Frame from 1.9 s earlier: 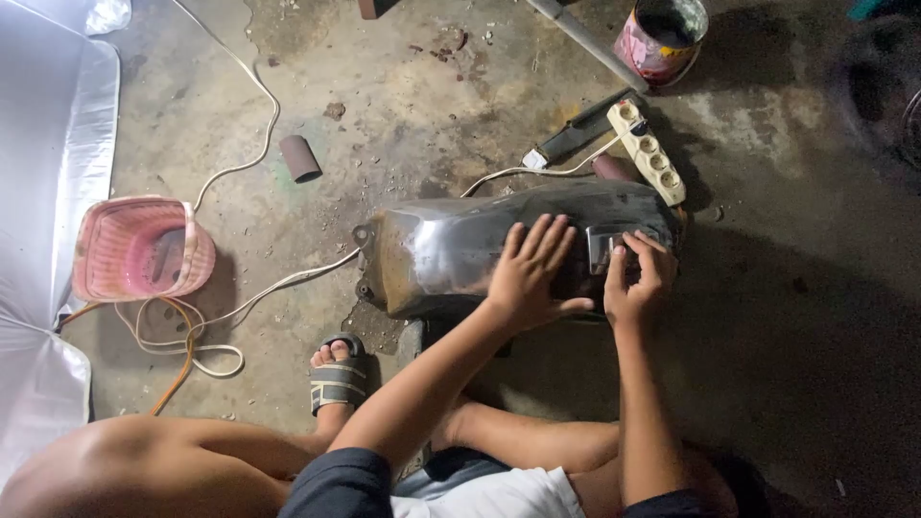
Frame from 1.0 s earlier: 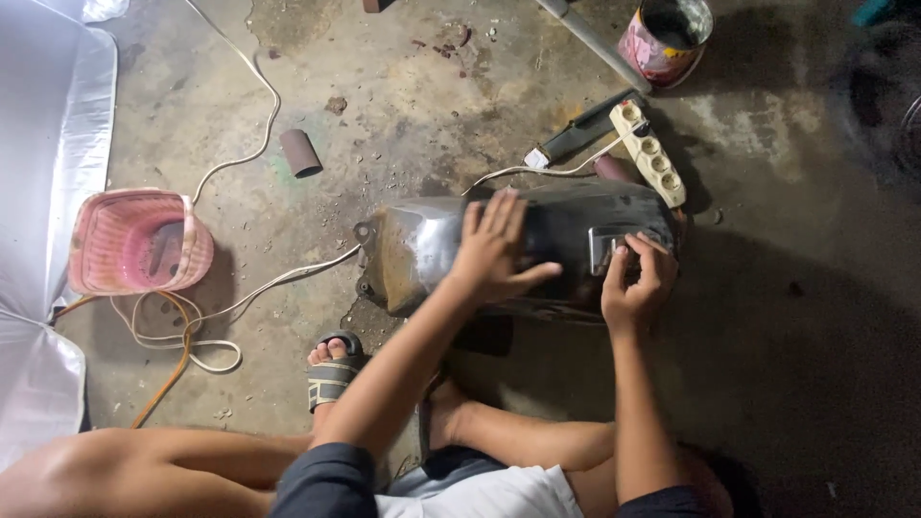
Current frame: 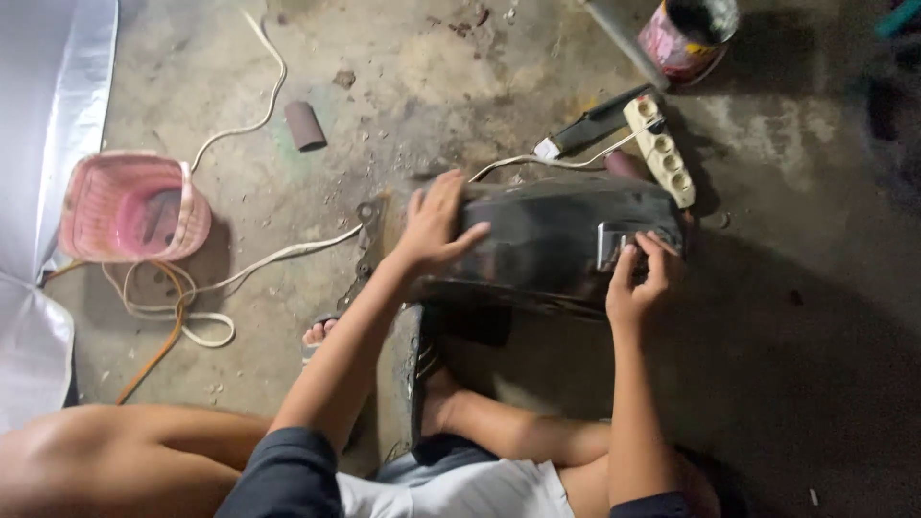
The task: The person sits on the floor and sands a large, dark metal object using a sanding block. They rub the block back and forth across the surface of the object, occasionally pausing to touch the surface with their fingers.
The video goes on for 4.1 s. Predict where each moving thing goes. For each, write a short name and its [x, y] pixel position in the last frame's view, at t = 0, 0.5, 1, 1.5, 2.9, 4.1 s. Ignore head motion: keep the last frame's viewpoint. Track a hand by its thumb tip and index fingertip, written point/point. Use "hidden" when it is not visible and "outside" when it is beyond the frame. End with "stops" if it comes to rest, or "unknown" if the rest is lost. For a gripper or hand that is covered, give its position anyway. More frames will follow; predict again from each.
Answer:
dark sandpaper sheet: [436, 206] [429, 204] [406, 222] [406, 226] [497, 212] [539, 225]
left hand: [487, 229]/[464, 178] [477, 218]/[443, 169] [444, 217]/[407, 192] [442, 225]/[408, 191] [565, 267]/[526, 195] [595, 281]/[570, 210]

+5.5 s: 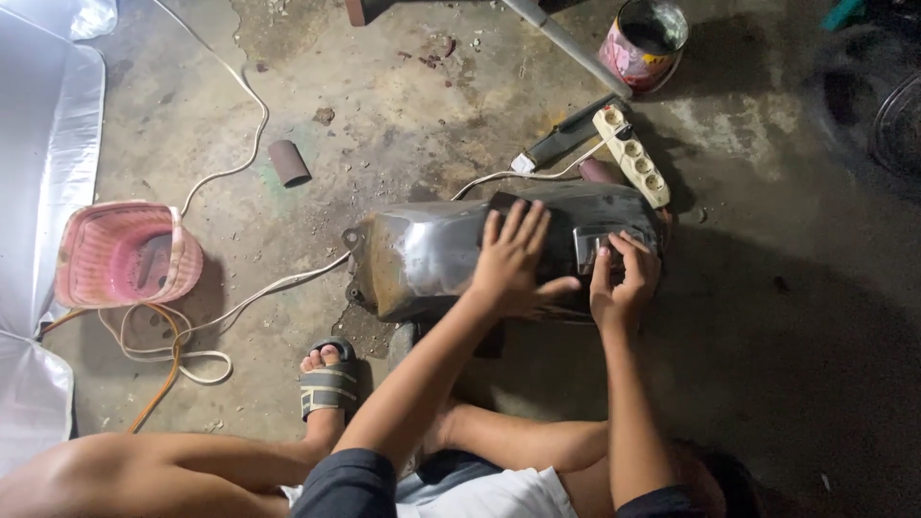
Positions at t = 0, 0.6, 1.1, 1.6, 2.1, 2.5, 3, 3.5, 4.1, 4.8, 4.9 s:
dark sandpaper sheet: [515, 229] [427, 251] [521, 257] [465, 256] [517, 259] [431, 239] [544, 226] [486, 221] [476, 223] [489, 224] [463, 223]
left hand: [578, 290]/[546, 214] [497, 288]/[452, 225] [575, 328]/[552, 242] [533, 315]/[489, 236] [578, 327]/[550, 242] [510, 272]/[457, 210] [611, 293]/[574, 214] [551, 264]/[513, 200] [548, 273]/[502, 201] [551, 265]/[516, 205] [527, 257]/[491, 199]

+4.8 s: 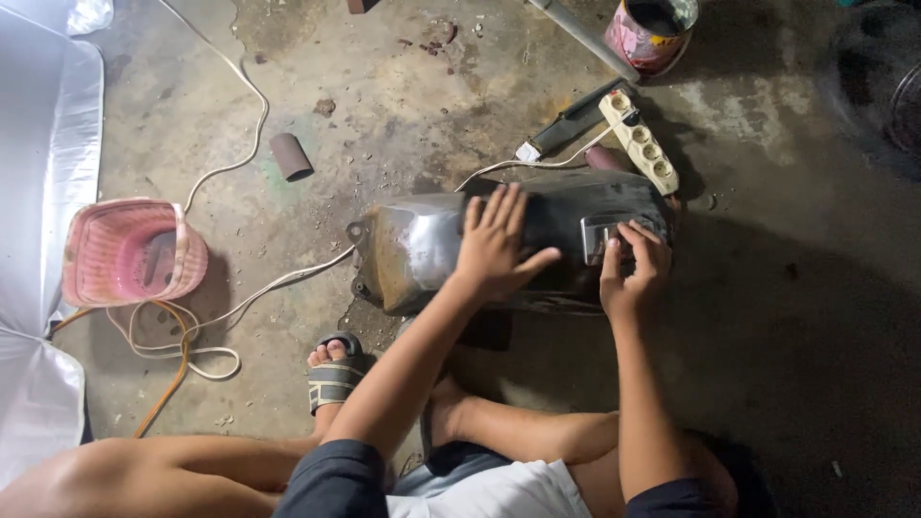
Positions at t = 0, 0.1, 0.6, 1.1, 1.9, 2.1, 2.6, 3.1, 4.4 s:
dark sandpaper sheet: [494, 214] [467, 213] [469, 217] [549, 233] [546, 223] [550, 229] [496, 228] [407, 229] [499, 243]
left hand: [558, 257]/[522, 194] [533, 248]/[495, 188] [544, 264]/[498, 195] [620, 318]/[579, 222] [619, 300]/[576, 210] [624, 306]/[577, 218] [566, 280]/[527, 210] [478, 238]/[423, 192] [563, 316]/[529, 227]

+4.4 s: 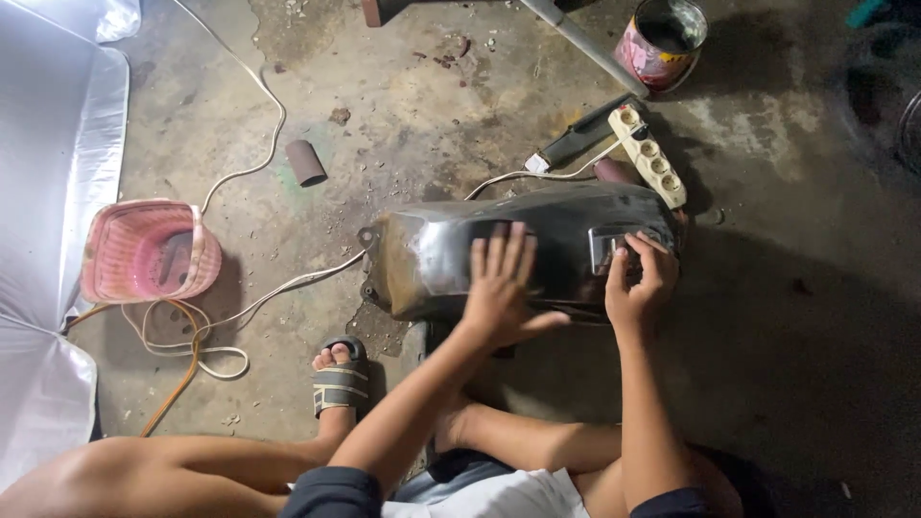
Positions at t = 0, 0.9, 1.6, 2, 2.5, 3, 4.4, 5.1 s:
dark sandpaper sheet: [502, 253] [514, 241] [521, 267] [513, 245] [516, 244] [421, 231] [418, 238] [559, 221]
left hand: [566, 326]/[532, 239] [565, 323]/[549, 235] [566, 355]/[557, 265] [568, 321]/[549, 236] [576, 324]/[550, 233] [481, 240]/[437, 198] [480, 268]/[435, 207] [616, 271]/[589, 212]

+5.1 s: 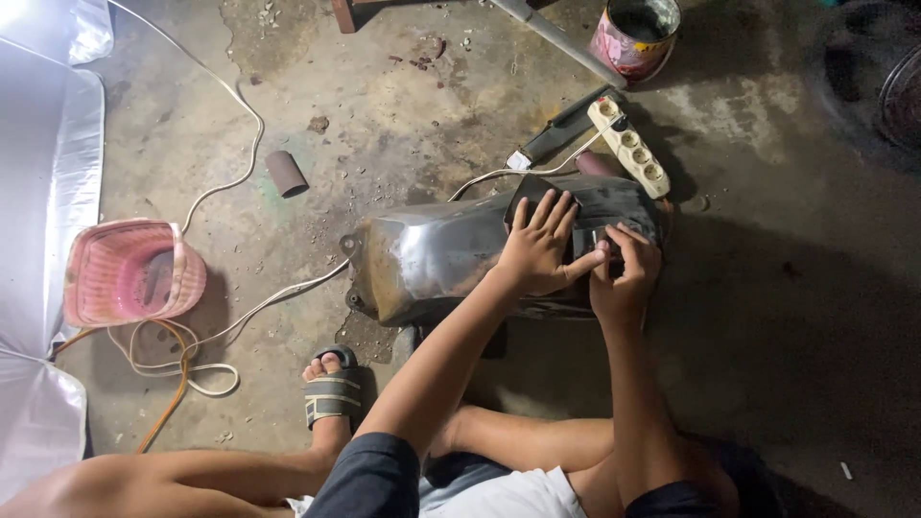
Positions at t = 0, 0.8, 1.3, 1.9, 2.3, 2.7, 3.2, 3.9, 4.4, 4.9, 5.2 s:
dark sandpaper sheet: [541, 214] [497, 219] [403, 234] [489, 228] [408, 242] [522, 234] [404, 241] [471, 227] [466, 229] [526, 228] [437, 223]
left hand: [599, 263]/[571, 205] [564, 270]/[527, 202] [474, 256]/[428, 203] [559, 289]/[523, 212] [472, 262]/[425, 211] [586, 301]/[555, 222] [470, 263]/[420, 211] [533, 278]/[504, 207] [532, 286]/[500, 211] [583, 277]/[559, 213] [497, 249]/[462, 200]
right hand: [601, 244]/[605, 232] [601, 245]/[605, 232] [601, 242]/[604, 228] [602, 244]/[607, 230] [607, 241]/[608, 230] [604, 243]/[607, 231] [603, 240]/[606, 230] [604, 244]/[604, 232] [600, 251]/[600, 233] [590, 261]/[595, 238] [592, 259]/[598, 236]

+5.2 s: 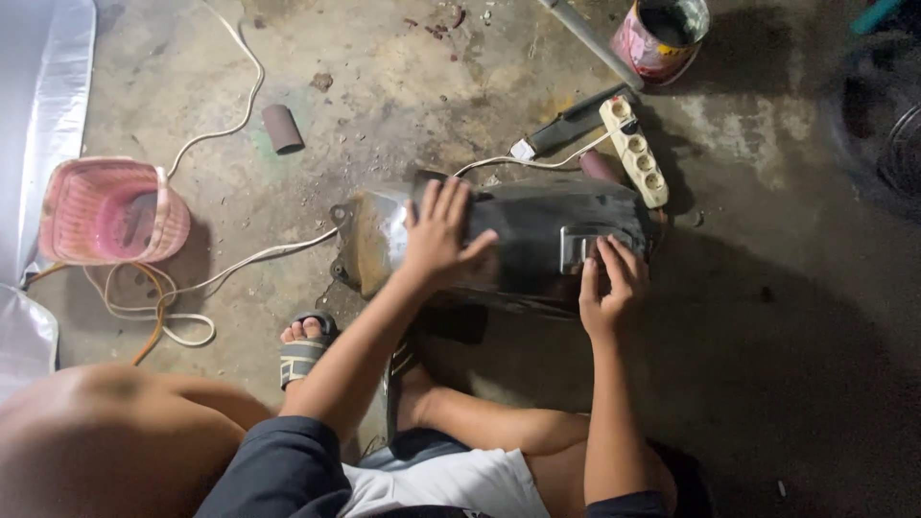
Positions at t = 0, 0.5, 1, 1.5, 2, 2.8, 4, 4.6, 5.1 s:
dark sandpaper sheet: [439, 206] [467, 218] [480, 205] [421, 210] [509, 211] [520, 215] [495, 213] [474, 216] [481, 208]
left hand: [497, 238]/[466, 185] [527, 271]/[495, 199] [538, 248]/[508, 186] [486, 241]/[447, 182] [565, 271]/[540, 200] [579, 289]/[553, 207] [561, 261]/[525, 190] [541, 270]/[502, 192] [541, 249]/[513, 188]

